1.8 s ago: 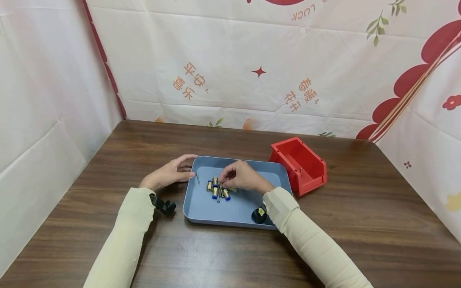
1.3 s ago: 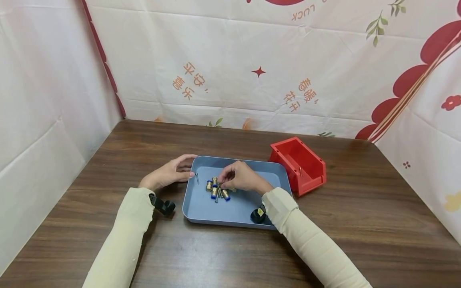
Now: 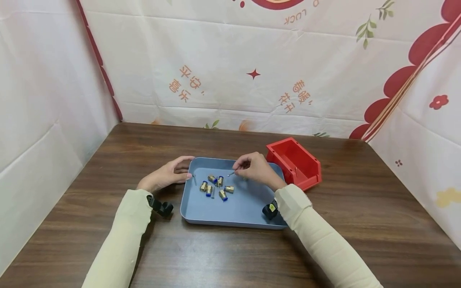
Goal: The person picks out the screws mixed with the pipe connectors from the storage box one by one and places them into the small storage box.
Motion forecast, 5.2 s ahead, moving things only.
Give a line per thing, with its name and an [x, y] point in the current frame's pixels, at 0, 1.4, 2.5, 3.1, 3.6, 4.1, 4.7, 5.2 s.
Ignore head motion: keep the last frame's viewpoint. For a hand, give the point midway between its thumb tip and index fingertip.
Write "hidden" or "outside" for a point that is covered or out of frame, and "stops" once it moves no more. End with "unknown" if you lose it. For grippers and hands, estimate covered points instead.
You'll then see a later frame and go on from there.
long thin metal screw: [232, 174] [277, 156] [295, 154] hidden hidden hidden hidden hidden
right hand: [242, 171] [289, 154] [308, 154] [305, 155] [296, 154] [276, 153] [252, 159] [236, 170]

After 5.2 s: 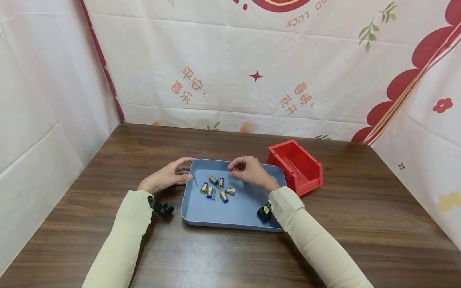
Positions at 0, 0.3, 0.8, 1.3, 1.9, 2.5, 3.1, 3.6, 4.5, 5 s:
long thin metal screw: hidden hidden hidden [219, 185] [227, 178] [239, 173] [254, 166] [267, 161] [293, 160] [297, 161]
right hand: [237, 172] [232, 175] [225, 184] [226, 184] [235, 175] [248, 170] [264, 164] [279, 159] [304, 158] [309, 159]

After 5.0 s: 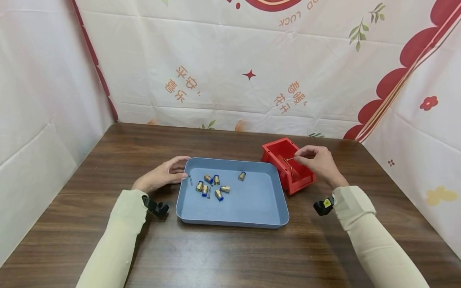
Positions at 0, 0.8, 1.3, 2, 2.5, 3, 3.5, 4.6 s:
right hand: [302, 156] [300, 157] [291, 154] [262, 154] [240, 157] [227, 166] [216, 175] [218, 181]

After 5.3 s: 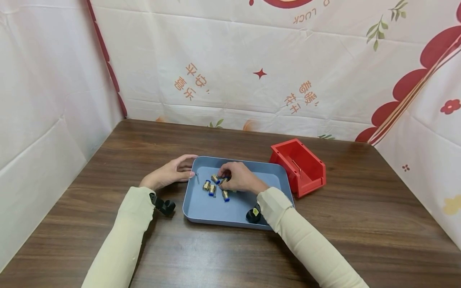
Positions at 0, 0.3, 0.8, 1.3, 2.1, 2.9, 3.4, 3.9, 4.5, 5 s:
long thin metal screw: [220, 184] [220, 184] [220, 183] [220, 180] [224, 174] [249, 163] [271, 158] [289, 158] [295, 160] hidden
right hand: [227, 182] [228, 183] [229, 184] [229, 179] [232, 176] [257, 163] [279, 158] [299, 158] [303, 159] [299, 157]

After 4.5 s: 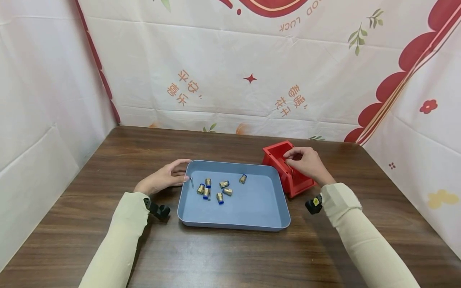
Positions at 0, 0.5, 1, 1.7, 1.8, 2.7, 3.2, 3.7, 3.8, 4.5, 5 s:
long thin metal screw: [210, 195] [210, 195] [210, 195] [210, 195] [210, 195] [210, 195] [210, 195] [208, 193] [208, 191] [211, 188] [216, 179]
right hand: [294, 159] [290, 157] [271, 153] [238, 164] [234, 167] [215, 190] [214, 192] [217, 192] [218, 191] [220, 189] [225, 179]

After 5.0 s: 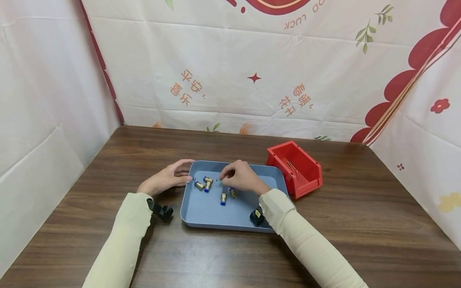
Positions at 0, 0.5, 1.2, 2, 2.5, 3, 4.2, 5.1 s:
long thin metal screw: [219, 180] [239, 169] [266, 161] [292, 161] hidden hidden hidden hidden
right hand: [229, 180] [248, 171] [276, 162] [301, 162] [302, 162] [295, 158] [230, 167] [199, 177]

